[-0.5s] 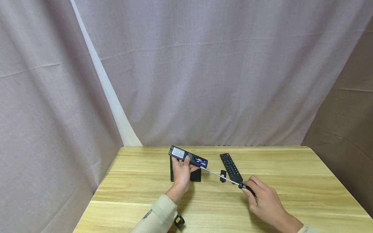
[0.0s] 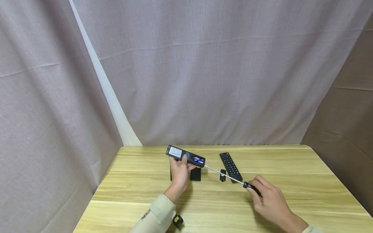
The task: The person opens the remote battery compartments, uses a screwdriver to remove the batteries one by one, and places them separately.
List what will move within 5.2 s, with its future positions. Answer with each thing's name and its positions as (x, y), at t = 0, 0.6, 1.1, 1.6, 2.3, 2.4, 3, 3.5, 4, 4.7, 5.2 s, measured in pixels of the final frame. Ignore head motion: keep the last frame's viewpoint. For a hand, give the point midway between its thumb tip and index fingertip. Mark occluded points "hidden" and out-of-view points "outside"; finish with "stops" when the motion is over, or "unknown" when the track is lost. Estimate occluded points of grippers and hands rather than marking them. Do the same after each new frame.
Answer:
black remote with white label: (185, 157) (188, 158) (192, 155) (195, 153) (199, 154) (199, 154) (198, 153) (198, 155) (198, 154) (195, 154) (192, 154)
blue and white battery: (199, 159) (200, 161) (203, 161) (205, 160) (209, 161) (209, 161) (209, 160) (209, 161) (208, 162) (228, 177) (228, 177)
blue and white battery: (198, 161) (199, 163) (202, 163) (204, 162) (208, 163) (208, 163) (208, 162) (208, 163) (206, 162) (205, 160) (203, 161)
left hand: (189, 153) (191, 153) (195, 151) (199, 150) (203, 151) (203, 151) (202, 150) (202, 151) (202, 151) (199, 150) (196, 150)

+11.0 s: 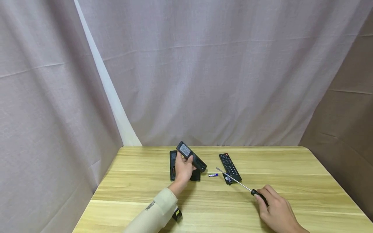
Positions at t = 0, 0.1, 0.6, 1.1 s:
left hand: (196, 152) (196, 152) (200, 154) (204, 148)

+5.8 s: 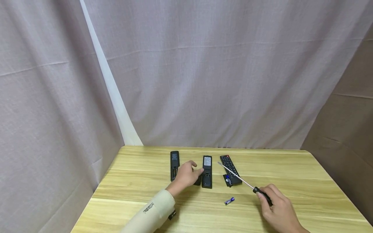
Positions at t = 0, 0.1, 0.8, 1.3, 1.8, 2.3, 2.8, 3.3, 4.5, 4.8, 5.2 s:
screwdriver with black and yellow handle: (252, 188) (252, 188) (257, 186) (261, 185) (258, 183) (270, 181) (282, 180) (287, 182) stops
left hand: (206, 167) (203, 168) (187, 176) (185, 177) (184, 178) (184, 176) (182, 176) (178, 175) (202, 169) (225, 165) (234, 161)
right hand: (263, 192) (264, 192) (266, 190) (271, 188) (267, 189) (278, 187) (290, 187) (295, 188) (277, 176) (275, 176) (274, 177)

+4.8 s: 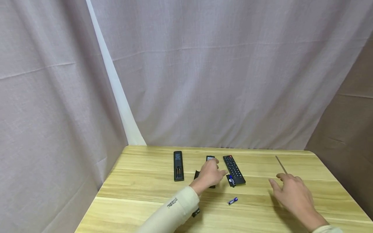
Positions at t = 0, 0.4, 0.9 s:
left hand: (228, 165) (237, 162) (239, 163)

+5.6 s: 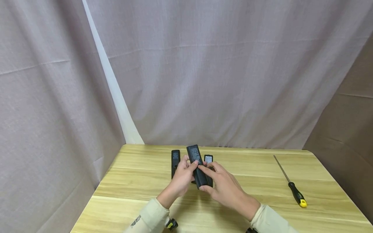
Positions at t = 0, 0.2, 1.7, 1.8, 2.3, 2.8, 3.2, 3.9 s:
black battery cover: (200, 178) (202, 179) (204, 178) (205, 178) (216, 179) (242, 183) (257, 191) (258, 190)
right hand: (205, 176) (205, 177) (209, 177) (210, 176) (219, 178) (247, 186) (262, 193) (262, 195)

